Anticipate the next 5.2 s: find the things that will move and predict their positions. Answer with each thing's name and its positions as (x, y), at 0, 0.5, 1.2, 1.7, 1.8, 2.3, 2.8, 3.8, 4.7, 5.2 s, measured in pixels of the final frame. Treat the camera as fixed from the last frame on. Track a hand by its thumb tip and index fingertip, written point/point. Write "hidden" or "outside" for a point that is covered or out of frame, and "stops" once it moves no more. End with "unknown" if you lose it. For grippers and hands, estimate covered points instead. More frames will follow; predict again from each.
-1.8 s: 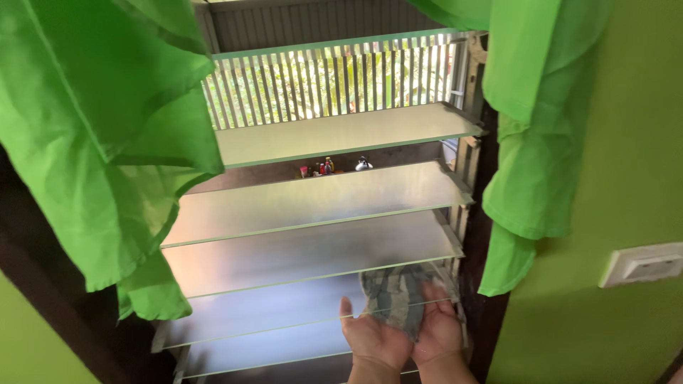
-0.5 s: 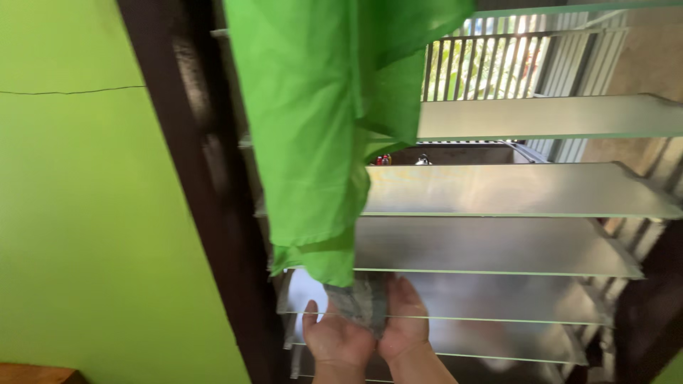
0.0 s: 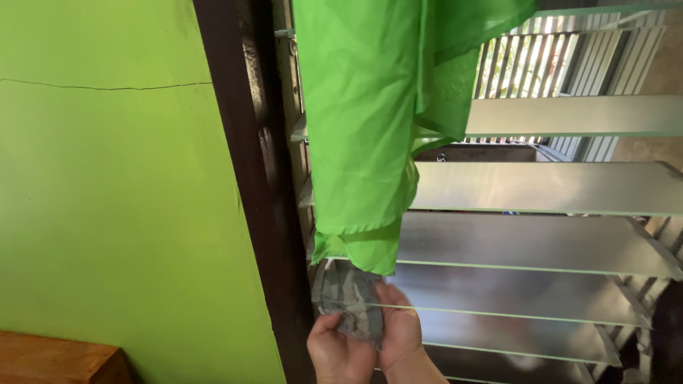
gray striped cleaning cloth: (350, 301) (422, 311) (589, 327) (624, 358) (628, 335) (592, 262) (532, 252) (355, 279) (544, 247) (602, 266)
left hand: (335, 314)/(345, 289) (426, 334)/(411, 289) (605, 351)/(585, 300) (584, 332)/(626, 324) (562, 308)/(623, 295) (508, 257)/(594, 232) (450, 259)/(512, 221) (302, 270)/(336, 236) (469, 247)/(522, 213) (524, 259)/(601, 236)
right hand: (388, 285)/(368, 279) (462, 311)/(440, 299) (635, 343)/(606, 315) outside/(637, 330) outside/(664, 320) (633, 277)/(613, 254) (578, 245)/(555, 230) (398, 241)/(380, 226) (609, 242)/(580, 219) (674, 283)/(645, 248)

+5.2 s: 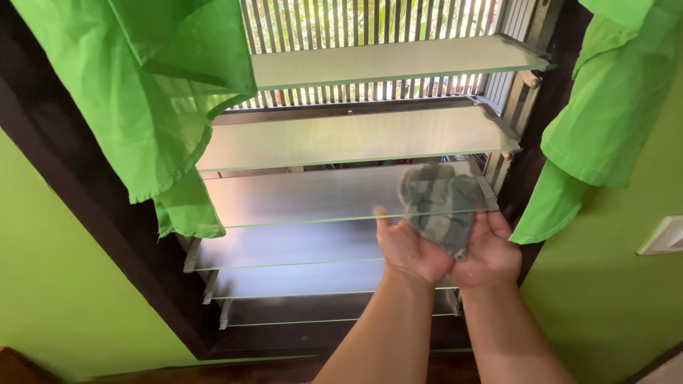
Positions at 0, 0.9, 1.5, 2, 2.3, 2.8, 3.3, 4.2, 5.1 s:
gray striped cleaning cloth: (440, 205) (313, 227) (188, 263) (307, 272) (425, 234) (446, 175) (455, 227) (257, 264) (318, 267)
left hand: (376, 206)/(435, 179) (249, 238)/(293, 200) (141, 263)/(173, 228) (289, 259)/(300, 241) (380, 263)/(350, 220) (413, 233)/(410, 193) (403, 225)/(410, 160) (237, 189)/(232, 175) (306, 180)/(287, 168)
right hand: (494, 213)/(476, 185) (371, 224)/(343, 202) (240, 233)/(216, 220) (334, 252)/(307, 246) (450, 233)/(459, 209) (432, 218)/(434, 180) (412, 205)/(427, 159) (224, 234)/(234, 174) (293, 260)/(293, 205)

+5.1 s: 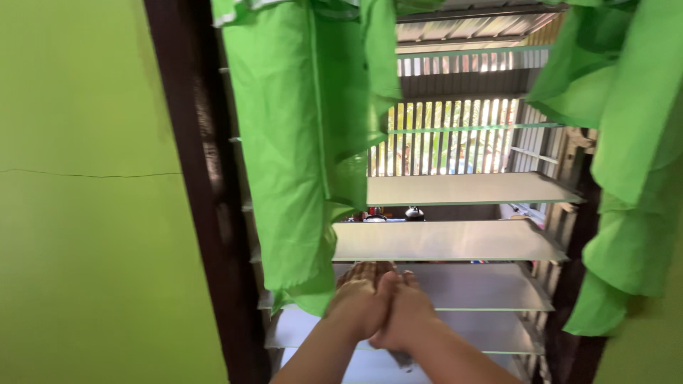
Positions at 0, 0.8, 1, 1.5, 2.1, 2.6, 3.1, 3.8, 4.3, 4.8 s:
gray striped cleaning cloth: (397, 352) (520, 270) (514, 279) (489, 347) (347, 340) (343, 346) (359, 294) (381, 290) (376, 290) (379, 283)
left hand: (390, 272)/(368, 260) (534, 275)/(506, 262) (538, 297)/(511, 276) (485, 270)/(458, 257) (330, 273)/(323, 261) (328, 298)/(326, 280) (373, 299)/(342, 281) (392, 296)/(367, 281) (390, 298)/(365, 285) (392, 294)/(366, 278)
right hand: (376, 343)/(373, 292) (506, 308)/(514, 272) (506, 320)/(509, 282) (457, 304)/(447, 264) (319, 311)/(321, 269) (321, 308)/(319, 285) (363, 316)/(344, 302) (392, 309)/(369, 291) (376, 314)/(359, 301) (379, 314)/(367, 280)

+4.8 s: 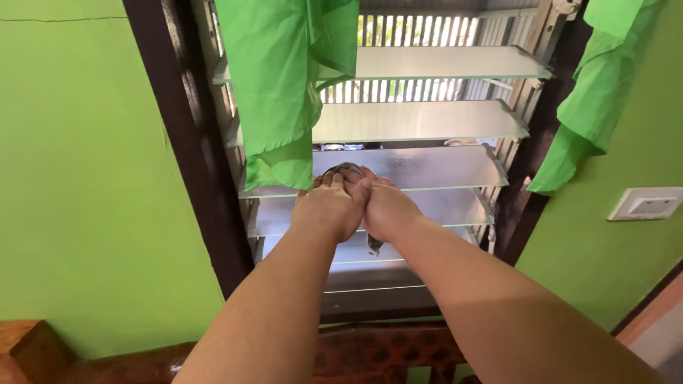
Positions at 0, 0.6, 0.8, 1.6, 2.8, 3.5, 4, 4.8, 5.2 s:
gray striped cleaning cloth: (350, 174) (426, 167) (463, 166) (322, 230) (438, 263) outside outside outside (581, 81)
green ruffled curtain: (283, 80) (283, 80) (283, 80) (283, 80) (283, 80) (283, 80) outside outside outside
left hand: (363, 181)/(336, 172) (441, 175)/(414, 162) (483, 176)/(453, 161) (303, 159)/(289, 166) (433, 202)/(410, 185) outside outside outside outside
right hand: (350, 202)/(337, 173) (421, 202)/(415, 170) (450, 207)/(450, 167) (292, 199)/(298, 167) (418, 225)/(404, 197) outside outside outside (603, 17)/outside

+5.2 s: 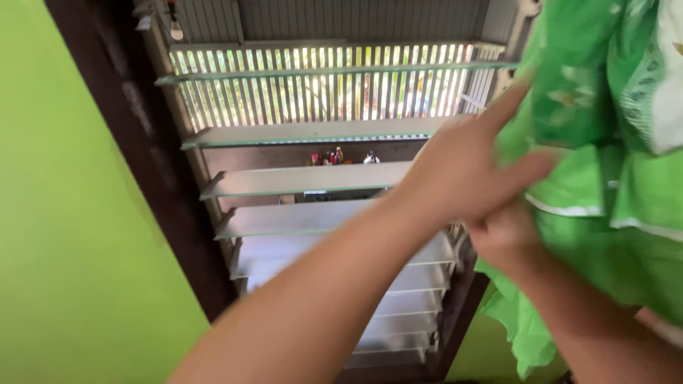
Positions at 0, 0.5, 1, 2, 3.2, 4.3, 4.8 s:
gray striped cleaning cloth: (461, 252) (432, 336) (407, 319) (428, 266) (263, 255) (454, 257) (462, 281)
green ruffled curtain: (592, 181) (441, 256) stops
left hand: (527, 174)/(506, 98) (325, 313)/(334, 281) (316, 282)/(324, 266) (404, 267)/(421, 268) (240, 269)/(269, 257) (432, 254)/(444, 250) (444, 288)/(450, 276)
right hand: (474, 213)/(465, 195) (437, 327)/(432, 324) (415, 315)/(404, 313) (449, 253)/(439, 242) (283, 241)/(267, 232) (469, 238)/(456, 229) (499, 282)/(487, 271)

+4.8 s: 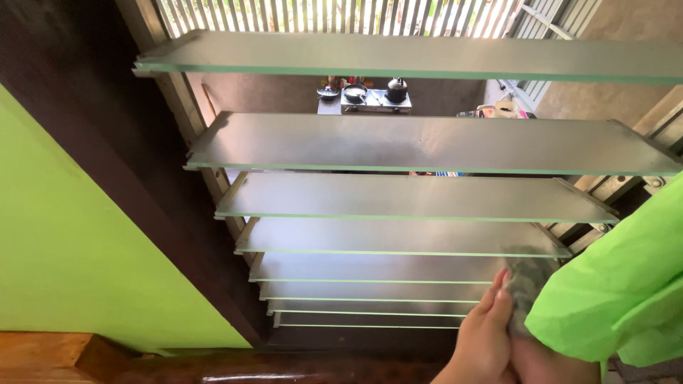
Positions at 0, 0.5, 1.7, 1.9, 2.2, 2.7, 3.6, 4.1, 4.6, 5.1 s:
gray striped cleaning cloth: (525, 283) (479, 292) (538, 287) (528, 276) (502, 273) (363, 281) (293, 218) (271, 245) (298, 237) (490, 237)
left hand: (501, 294)/(509, 276) (463, 292)/(453, 251) (500, 305)/(490, 246) (490, 305)/(476, 238) (427, 297)/(412, 236) (352, 296)/(347, 243) (289, 273)/(292, 254) (269, 275)/(264, 242) (316, 286)/(311, 248) (489, 256)/(483, 236)
right hand: (583, 292)/(561, 271) (565, 317)/(541, 279) (507, 246)/(510, 225) (517, 260)/(507, 229) (488, 290)/(485, 233) (360, 272)/(345, 230) (278, 320)/(298, 242) (263, 333)/(276, 242) (317, 315)/(323, 255) (481, 301)/(489, 236)

